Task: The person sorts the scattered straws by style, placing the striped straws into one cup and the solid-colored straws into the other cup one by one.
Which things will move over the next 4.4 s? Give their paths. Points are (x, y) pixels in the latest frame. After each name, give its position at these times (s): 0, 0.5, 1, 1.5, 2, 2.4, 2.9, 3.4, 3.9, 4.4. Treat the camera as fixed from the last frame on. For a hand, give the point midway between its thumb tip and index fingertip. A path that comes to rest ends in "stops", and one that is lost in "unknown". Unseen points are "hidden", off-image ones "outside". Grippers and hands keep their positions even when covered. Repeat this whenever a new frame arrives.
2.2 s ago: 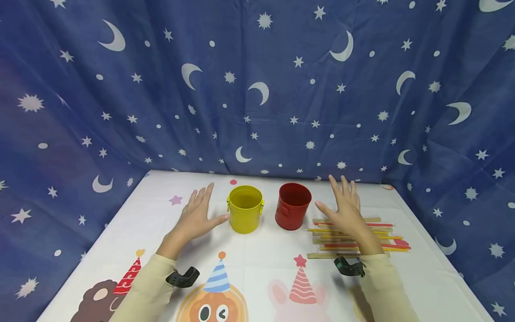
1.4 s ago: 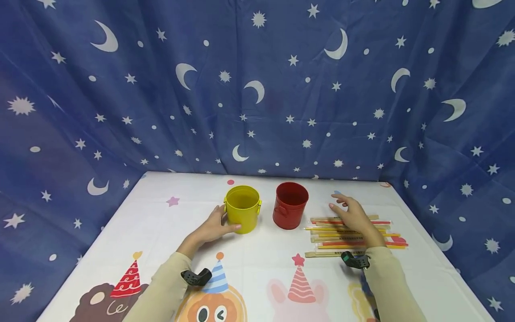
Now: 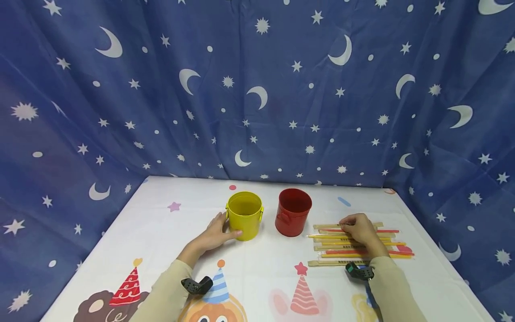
brown paper-wrapped straw: (348, 225) (348, 225) (346, 222) (347, 223) (348, 226) (347, 225) (350, 220) (346, 196) (347, 185) (342, 171)
right hand: (340, 226) (340, 224) (341, 217) (344, 221) (344, 225) (341, 224) (343, 217) (348, 199) (348, 186) (339, 174)

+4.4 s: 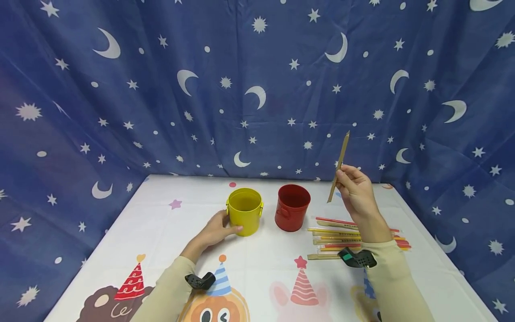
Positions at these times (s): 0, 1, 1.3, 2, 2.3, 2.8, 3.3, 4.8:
brown paper-wrapped straw: (339, 167) (311, 150) (297, 152) (271, 157) (257, 170) (245, 176) (238, 183) (233, 185)
right hand: (337, 170) (310, 151) (297, 153) (270, 161) (257, 169) (244, 179) (238, 183) (312, 189)

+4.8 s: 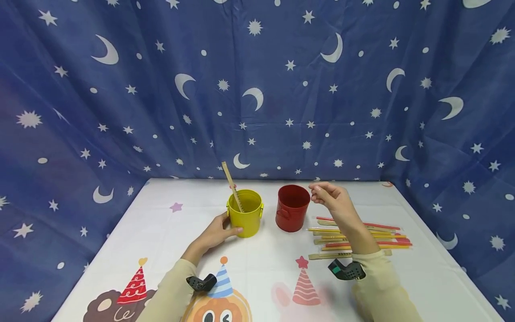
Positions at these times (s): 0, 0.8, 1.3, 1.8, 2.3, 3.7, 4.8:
brown paper-wrapped straw: (352, 227) (352, 227) (352, 227) (352, 227) (354, 226) (354, 226) (356, 212)
right hand: (311, 188) (333, 193) (336, 212) (344, 220) (346, 224) (347, 224) (349, 210)

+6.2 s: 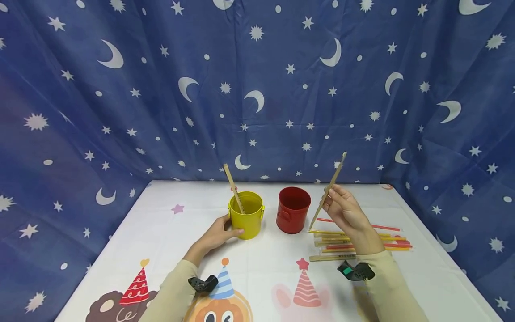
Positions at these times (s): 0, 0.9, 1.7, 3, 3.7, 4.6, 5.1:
brown paper-wrapped straw: (328, 191) (286, 170) (260, 170) (240, 187) stops
right hand: (327, 190) (288, 165) (260, 168) (246, 185) (256, 192) (317, 210) (330, 224)

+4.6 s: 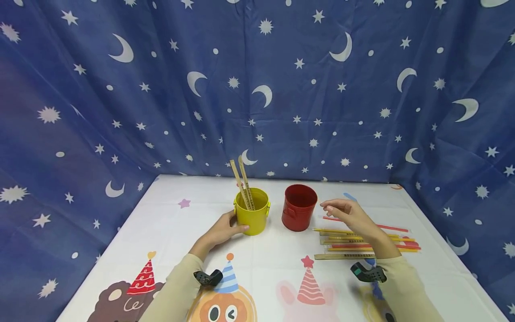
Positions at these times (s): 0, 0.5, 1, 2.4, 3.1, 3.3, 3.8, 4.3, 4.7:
brown paper-wrapped straw: (356, 235) (356, 235) (356, 235) (358, 236) (360, 219) (359, 215) (357, 205) (357, 198) (348, 199)
right hand: (323, 208) (336, 223) (341, 232) (342, 235) (345, 216) (347, 211) (351, 201) (357, 194) (351, 191)

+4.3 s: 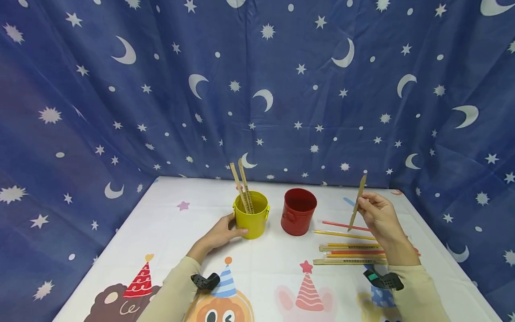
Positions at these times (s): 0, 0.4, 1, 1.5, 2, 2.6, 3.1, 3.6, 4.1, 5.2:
brown paper-wrapped straw: (357, 203) (348, 203) (328, 186) (308, 171) (279, 162) (269, 170) (260, 177) (258, 179) (255, 181) (248, 185)
right hand: (357, 198) (351, 196) (331, 178) (311, 161) (282, 151) (269, 163) (260, 169) (256, 171) (253, 175) (275, 188)

